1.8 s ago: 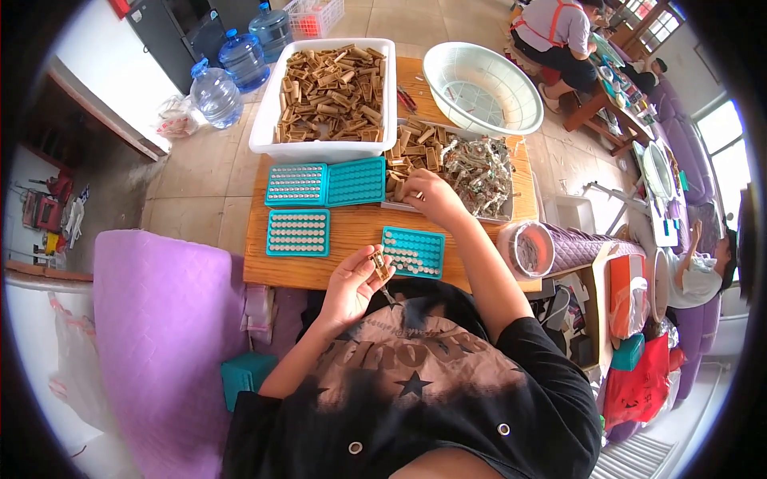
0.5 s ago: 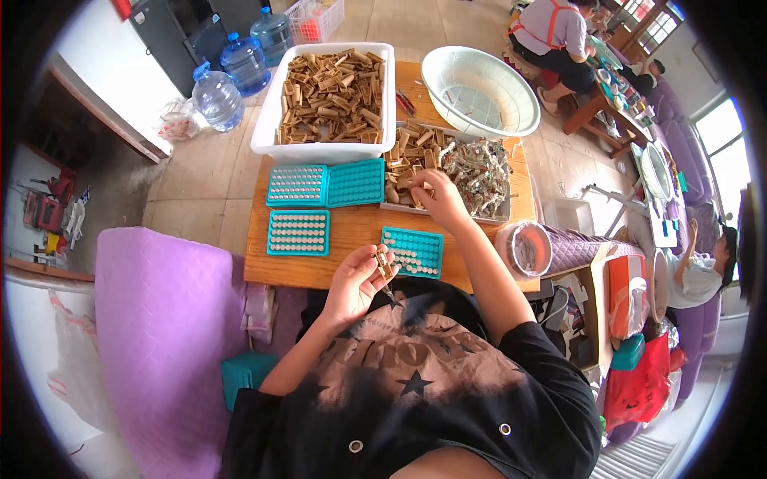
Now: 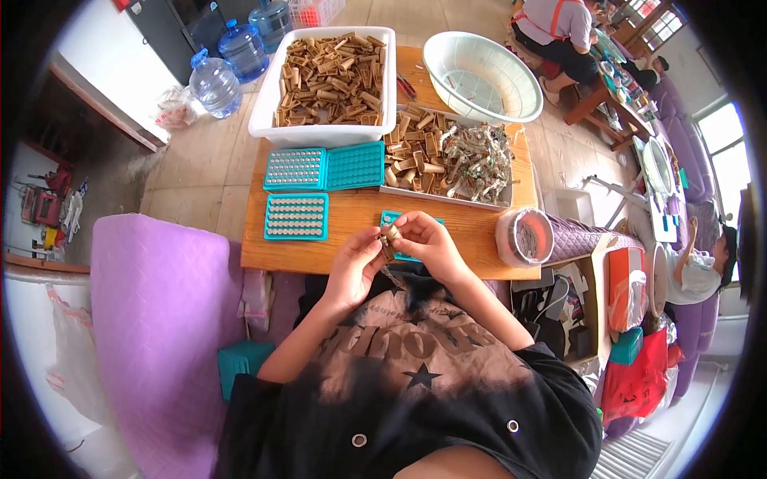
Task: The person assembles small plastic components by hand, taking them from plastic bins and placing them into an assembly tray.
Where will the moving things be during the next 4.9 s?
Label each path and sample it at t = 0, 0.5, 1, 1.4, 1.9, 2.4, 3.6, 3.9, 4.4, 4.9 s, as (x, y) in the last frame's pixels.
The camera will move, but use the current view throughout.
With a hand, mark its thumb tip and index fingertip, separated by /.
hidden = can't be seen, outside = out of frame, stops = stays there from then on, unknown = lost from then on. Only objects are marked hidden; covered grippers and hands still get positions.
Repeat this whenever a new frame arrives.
tan cork-shaped casing with LED wire: (386, 243) (387, 241) (383, 239) (383, 242) (382, 241) (383, 242) (385, 247) (386, 252) stops
tan plastic casing cover: (393, 234) (396, 235) (396, 261) (398, 272) (396, 274) (412, 254) (382, 246) (385, 251) stops
left hand: (372, 242)/(375, 230) (375, 244)/(377, 229) (368, 241)/(368, 223) (366, 243)/(366, 224) (365, 242)/(365, 224) (365, 243)/(365, 224) (385, 257)/(382, 233) (391, 265)/(389, 237) (400, 265)/(400, 243) (397, 266)/(396, 242)
right hand: (399, 239)/(397, 224) (399, 241)/(400, 233) (403, 272)/(401, 255) (402, 282)/(401, 262) (401, 281)/(400, 262) (412, 266)/(407, 254) (393, 257)/(398, 238) (389, 271)/(390, 248) (405, 267)/(404, 229) (405, 249)/(396, 226)

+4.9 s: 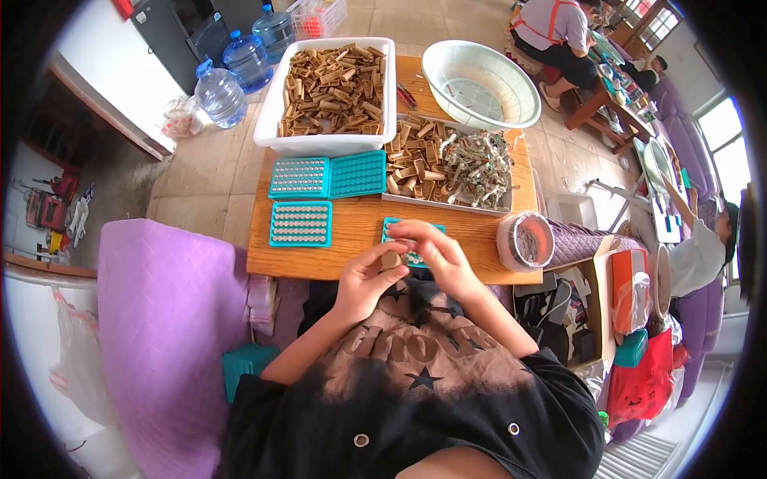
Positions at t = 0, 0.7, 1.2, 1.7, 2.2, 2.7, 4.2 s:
tan cork-shaped casing with LED wire: (391, 261) (409, 269) (412, 271) (369, 261) (365, 257) (391, 271) (413, 264)
tan plastic casing cover: (389, 259) (409, 266) (411, 268) (367, 256) (363, 254) hidden (413, 262)
left hand: (398, 270)/(397, 247) (410, 277)/(415, 255) (408, 273)/(408, 255) (373, 263)/(377, 271) (373, 259)/(378, 268) (394, 267)/(412, 254) (415, 272)/(424, 250)
right hand: (406, 253)/(397, 232) (404, 279)/(400, 242) (419, 268)/(407, 244) (514, 238)/(516, 233) (513, 242)/(514, 234) (497, 236)/(497, 227) (424, 267)/(437, 265)

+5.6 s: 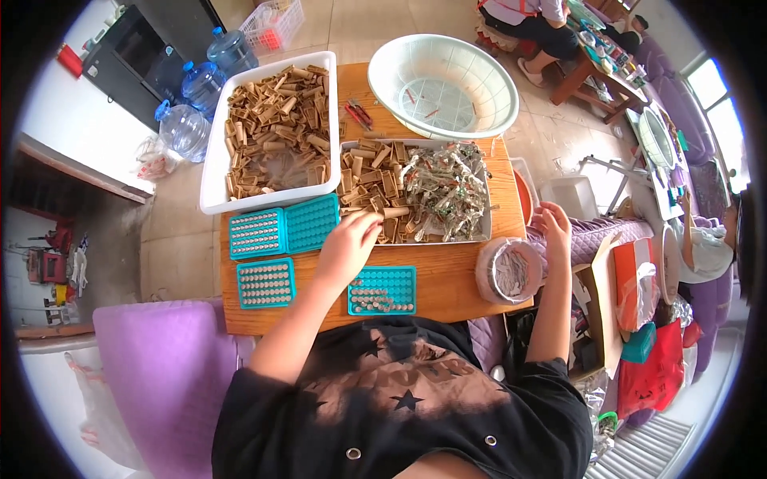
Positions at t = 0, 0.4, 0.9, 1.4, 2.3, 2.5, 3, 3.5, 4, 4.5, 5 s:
tan cork-shaped casing with LED wire: hidden hidden (429, 200) (443, 201) (371, 323) (373, 321) (371, 315) (372, 318) (371, 341) (369, 318) (364, 323)
left hand: (379, 231)/(377, 222) (386, 213)/(387, 208) (373, 226)/(373, 221) (401, 348)/(406, 346) (356, 309)/(361, 307) (365, 312)/(368, 312) (360, 308)/(367, 315) (361, 324)/(360, 293) (379, 358)/(387, 316) (367, 331)/(376, 301) (350, 317)/(361, 307)
right hand: (543, 210)/(538, 203) (448, 219)/(447, 212) (421, 201)/(430, 199) (433, 203)/(440, 203) (399, 337)/(398, 316) (378, 331)/(383, 299) (383, 319)/(380, 304) (383, 322)/(385, 318) (381, 345)/(381, 338) (378, 334)/(376, 315) (379, 330)/(384, 308)

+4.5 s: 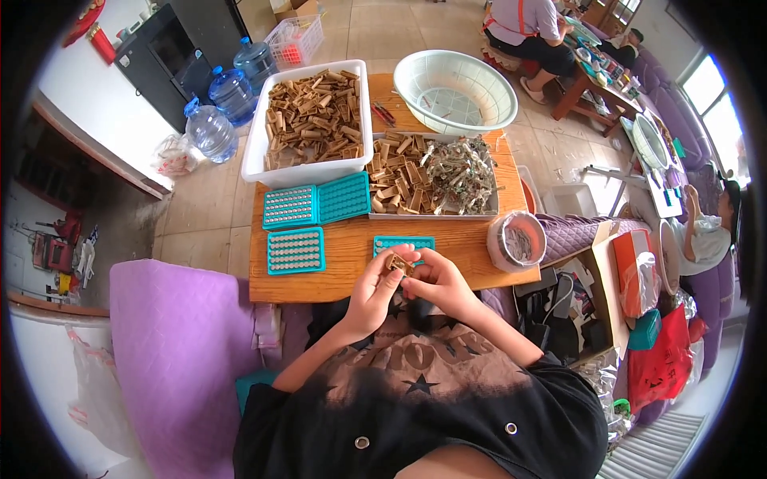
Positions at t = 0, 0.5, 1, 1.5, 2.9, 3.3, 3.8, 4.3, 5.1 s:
tan cork-shaped casing with LED wire: (400, 265) (395, 269) (391, 274) (368, 269) (372, 275) (370, 274) (380, 279) (384, 277) (388, 269)
left hand: (400, 271)/(407, 247) (383, 261)/(393, 254) (384, 273)/(379, 264) (357, 262)/(367, 255) (364, 264)/(370, 255) (359, 263)/(365, 254) (371, 267)/(378, 257) (378, 268)/(385, 257) (385, 275)/(387, 255)
right hand: (407, 282)/(405, 265) (408, 277)/(413, 256) (405, 281)/(402, 256) (413, 257)/(413, 249) (397, 258)/(393, 249) (399, 259)/(398, 253) (387, 269)/(390, 262) (390, 268)/(391, 259) (387, 266)/(387, 255)

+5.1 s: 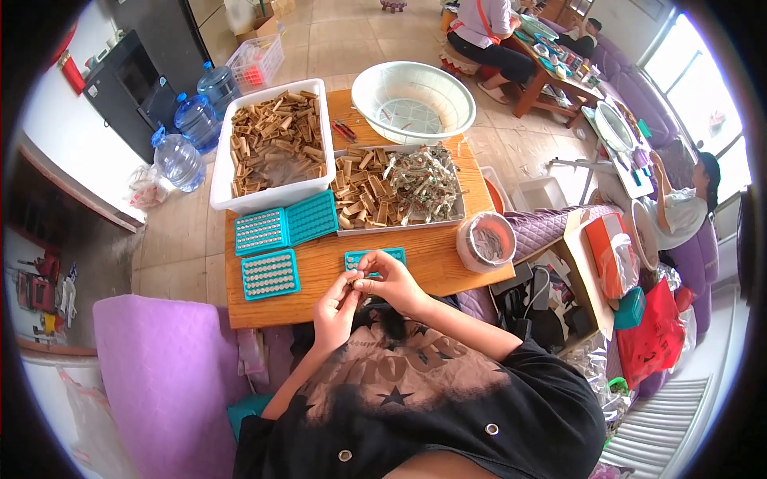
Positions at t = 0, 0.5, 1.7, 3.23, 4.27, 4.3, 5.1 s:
tan cork-shaped casing with LED wire: (360, 285) (361, 290) (334, 288) (347, 272) (352, 282) (353, 282) (365, 292)
tan plastic casing cover: hidden hidden hidden (356, 271) (352, 279) (353, 281) (364, 289)
left hand: (358, 290)/(357, 271) (350, 293)/(350, 276) (324, 279)/(325, 278) (340, 281)/(338, 260) (357, 290)/(354, 271) (358, 291)/(355, 272) (369, 300)/(366, 279)
right hand: (359, 282)/(357, 271) (361, 283)/(350, 278) (376, 236)/(376, 226) (365, 281)/(361, 262) (362, 298)/(358, 280) (361, 298)/(357, 279) (359, 303)/(352, 276)

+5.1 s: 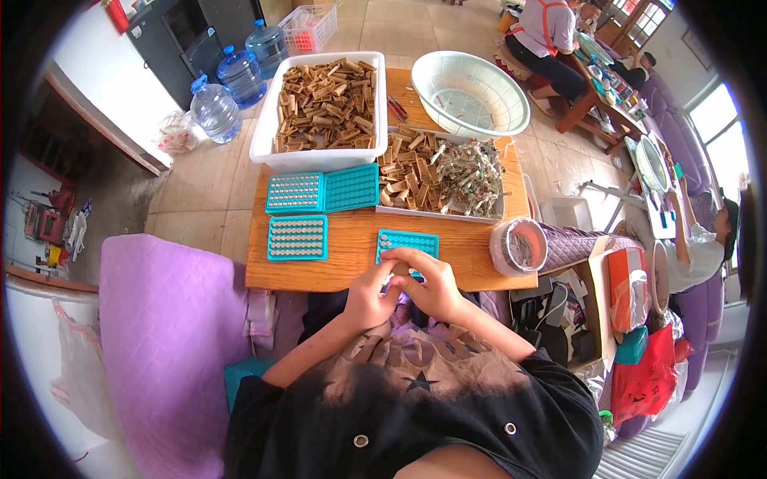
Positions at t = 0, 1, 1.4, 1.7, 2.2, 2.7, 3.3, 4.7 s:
tan cork-shaped casing with LED wire: (398, 272) (405, 278) (411, 275) (408, 267) (371, 268) (375, 263) (386, 267) (405, 261)
tan plastic casing cover: (398, 269) (401, 277) (410, 272) (408, 265) (369, 265) (373, 260) (386, 264) (406, 259)
left hand: (399, 281)/(400, 260) (407, 286)/(408, 262) (408, 282)/(410, 265) (406, 279)/(405, 261) (387, 278)/(385, 280) (378, 267)/(380, 282) (405, 271)/(404, 273) (406, 267)/(419, 267)
right hand: (391, 282)/(389, 253) (411, 287)/(408, 260) (404, 285)/(395, 255) (405, 273)/(396, 253) (516, 235)/(515, 230) (516, 245)/(515, 239) (490, 240)/(489, 241) (421, 266)/(424, 260)

